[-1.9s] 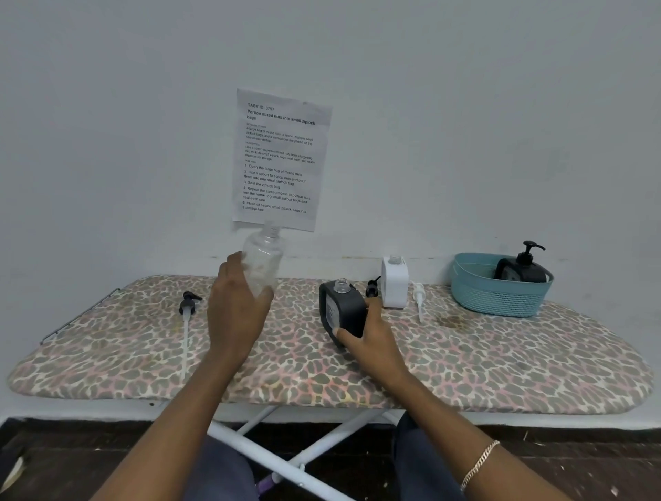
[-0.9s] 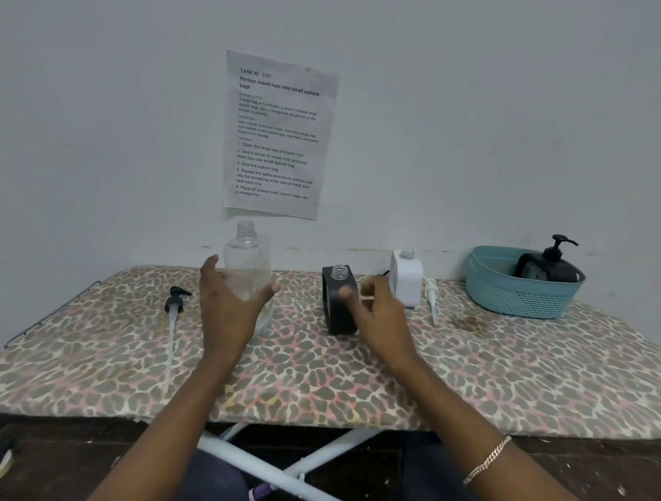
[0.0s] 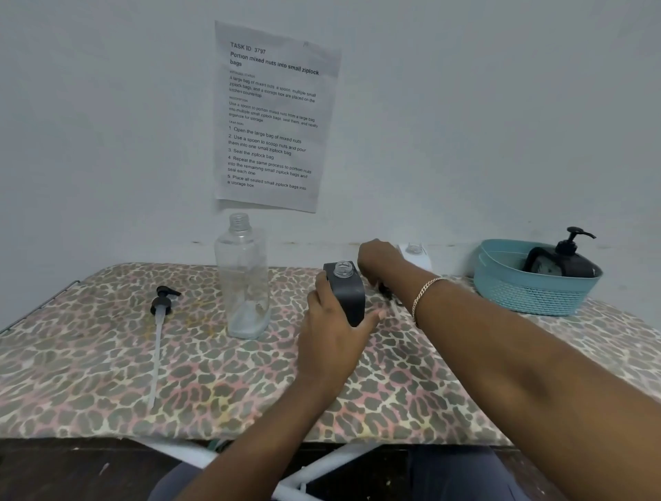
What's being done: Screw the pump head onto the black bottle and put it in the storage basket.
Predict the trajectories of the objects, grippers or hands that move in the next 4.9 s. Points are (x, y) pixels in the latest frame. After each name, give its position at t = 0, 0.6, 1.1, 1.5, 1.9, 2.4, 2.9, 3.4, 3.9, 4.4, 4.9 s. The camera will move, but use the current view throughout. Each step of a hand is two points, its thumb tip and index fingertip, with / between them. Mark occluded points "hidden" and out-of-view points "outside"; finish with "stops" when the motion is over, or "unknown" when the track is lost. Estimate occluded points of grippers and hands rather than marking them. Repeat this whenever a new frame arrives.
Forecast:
black square bottle: (345, 294) (353, 304) (354, 311) stops
black pump head: (384, 289) (348, 191) (358, 201) (351, 240) (351, 263) (356, 267) stops
left hand: (380, 308)/(320, 268) (358, 312)/(339, 282) (347, 318)/(342, 290) (346, 317)/(343, 290) (345, 317)/(343, 289) (345, 317)/(344, 289) (344, 317)/(342, 294) stops
right hand: (374, 268)/(369, 266) (353, 189)/(352, 188) (365, 200)/(361, 190) (358, 238)/(352, 228) (361, 267)/(354, 255) (347, 280)/(364, 272) (338, 281)/(348, 274) (336, 281)/(355, 270) (339, 279)/(353, 269) (340, 279)/(348, 266) (342, 281)/(356, 275)

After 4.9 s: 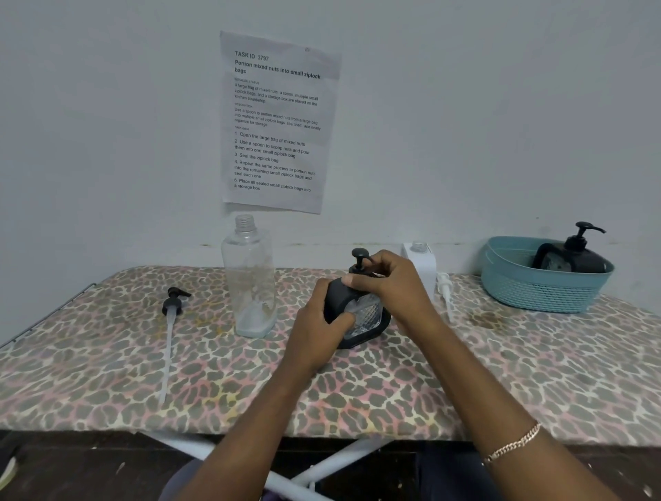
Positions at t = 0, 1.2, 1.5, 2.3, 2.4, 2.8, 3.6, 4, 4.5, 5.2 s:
black square bottle: (357, 312) (356, 313) (359, 311) (413, 304) (433, 288) (544, 188) (567, 217) (558, 234) (550, 239) (557, 239)
black pump head: (359, 263) (360, 264) (362, 264) (419, 256) (444, 237) (581, 124) (587, 180) (570, 204) (563, 211) (570, 210)
left hand: (350, 314)/(346, 293) (353, 317)/(346, 292) (357, 318)/(349, 287) (386, 312)/(373, 276) (402, 297)/(390, 260) (493, 211)/(479, 188) (520, 227)/(518, 221) (532, 242)/(535, 243) (522, 253)/(532, 254) (537, 255)/(542, 258)
right hand: (345, 279)/(359, 273) (347, 277)/(348, 264) (351, 282)/(349, 263) (416, 298)/(414, 287) (432, 284)/(433, 270) (532, 201)/(535, 193) (549, 231)/(577, 233) (530, 253)/(551, 253) (537, 260)/(541, 260) (544, 261)/(539, 264)

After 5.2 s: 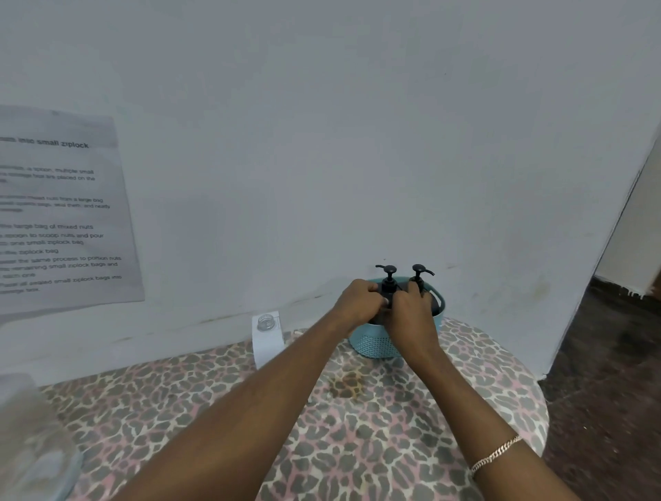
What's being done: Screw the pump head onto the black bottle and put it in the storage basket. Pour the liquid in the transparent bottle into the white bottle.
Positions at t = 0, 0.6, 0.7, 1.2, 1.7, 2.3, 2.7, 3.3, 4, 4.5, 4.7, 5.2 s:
transparent plastic bottle: (31, 439) (31, 439) (31, 439) (31, 439) (31, 439) (73, 393) (126, 379) (134, 357) (127, 347) stops
black square bottle: (386, 304) (351, 336) stops
black pump head: (388, 279) (344, 315) stops
white square bottle: (268, 338) (266, 339) (266, 339) (265, 340) (231, 370) (222, 392) stops
left hand: (381, 309)/(387, 309) (318, 323)/(308, 295) (246, 363)/(237, 330) (71, 444)/(71, 415) (7, 478)/outside (50, 444)/outside (105, 427)/(97, 369) (96, 403)/(127, 348) (71, 395)/(131, 341) (72, 391)/(133, 340) stops
right hand: (391, 308)/(388, 311) (335, 311)/(345, 292) (270, 346)/(285, 321) (234, 368)/(279, 330) (211, 393)/(241, 359) (208, 423)/(235, 379) stops

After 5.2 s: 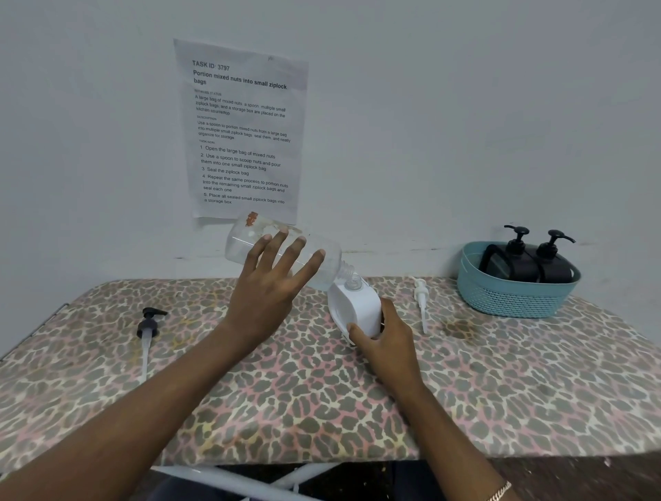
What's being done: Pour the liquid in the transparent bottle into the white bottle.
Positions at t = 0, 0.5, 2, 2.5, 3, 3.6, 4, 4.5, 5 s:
transparent plastic bottle: (288, 253) (289, 252) (295, 244) (304, 235) (323, 226) (335, 220) (339, 219) (328, 220) (304, 236)
left hand: (270, 270)/(307, 245) (271, 269)/(308, 244) (283, 255)/(319, 239) (293, 250)/(327, 237) (316, 241)/(341, 238) (332, 240)/(354, 240) (339, 238)/(358, 238) (326, 237)/(351, 238) (293, 252)/(329, 241)

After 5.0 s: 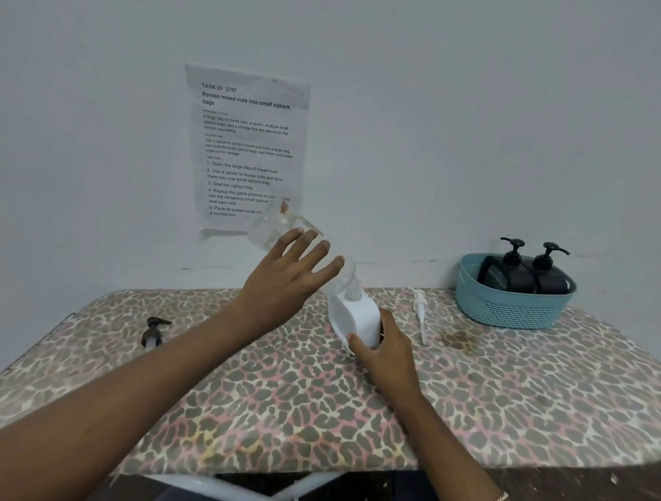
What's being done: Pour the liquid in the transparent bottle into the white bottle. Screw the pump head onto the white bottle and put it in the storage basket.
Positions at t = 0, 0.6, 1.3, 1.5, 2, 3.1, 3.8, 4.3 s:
transparent plastic bottle: (305, 248) (276, 276) (248, 287) stops
white pump head: (420, 306) (420, 306) (420, 306) (420, 306) (420, 306) (419, 303) (389, 225) (366, 239)
left hand: (295, 263)/(330, 252) (277, 296)/(270, 257) (268, 302)/(233, 278) (269, 302)/(225, 272) (327, 316)/(291, 277) (345, 340)/(330, 308) (333, 343)/(335, 309) (333, 343)/(334, 309)
right hand: (350, 332)/(366, 306) (350, 333)/(366, 306) (350, 335)/(367, 304) (347, 338)/(365, 305) (338, 334)/(359, 320) (409, 302)/(426, 307) (386, 233)/(382, 229) (365, 252)/(362, 237)

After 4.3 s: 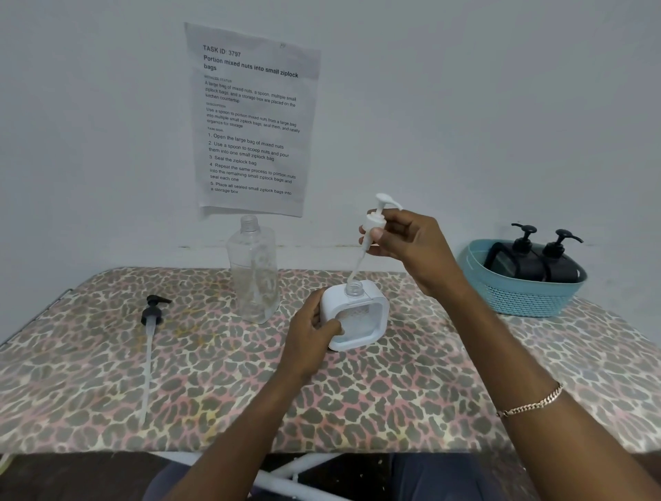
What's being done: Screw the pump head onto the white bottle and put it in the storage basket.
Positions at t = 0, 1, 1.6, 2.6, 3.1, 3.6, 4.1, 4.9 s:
white pump head: (376, 220) (362, 257) (355, 277) stops
right hand: (375, 234)/(372, 218) (364, 269)/(360, 248) (354, 290)/(352, 276) (353, 292)/(351, 277) (347, 293)/(357, 283) (343, 291)/(352, 278) (348, 290)/(354, 281) (351, 290)/(348, 277)

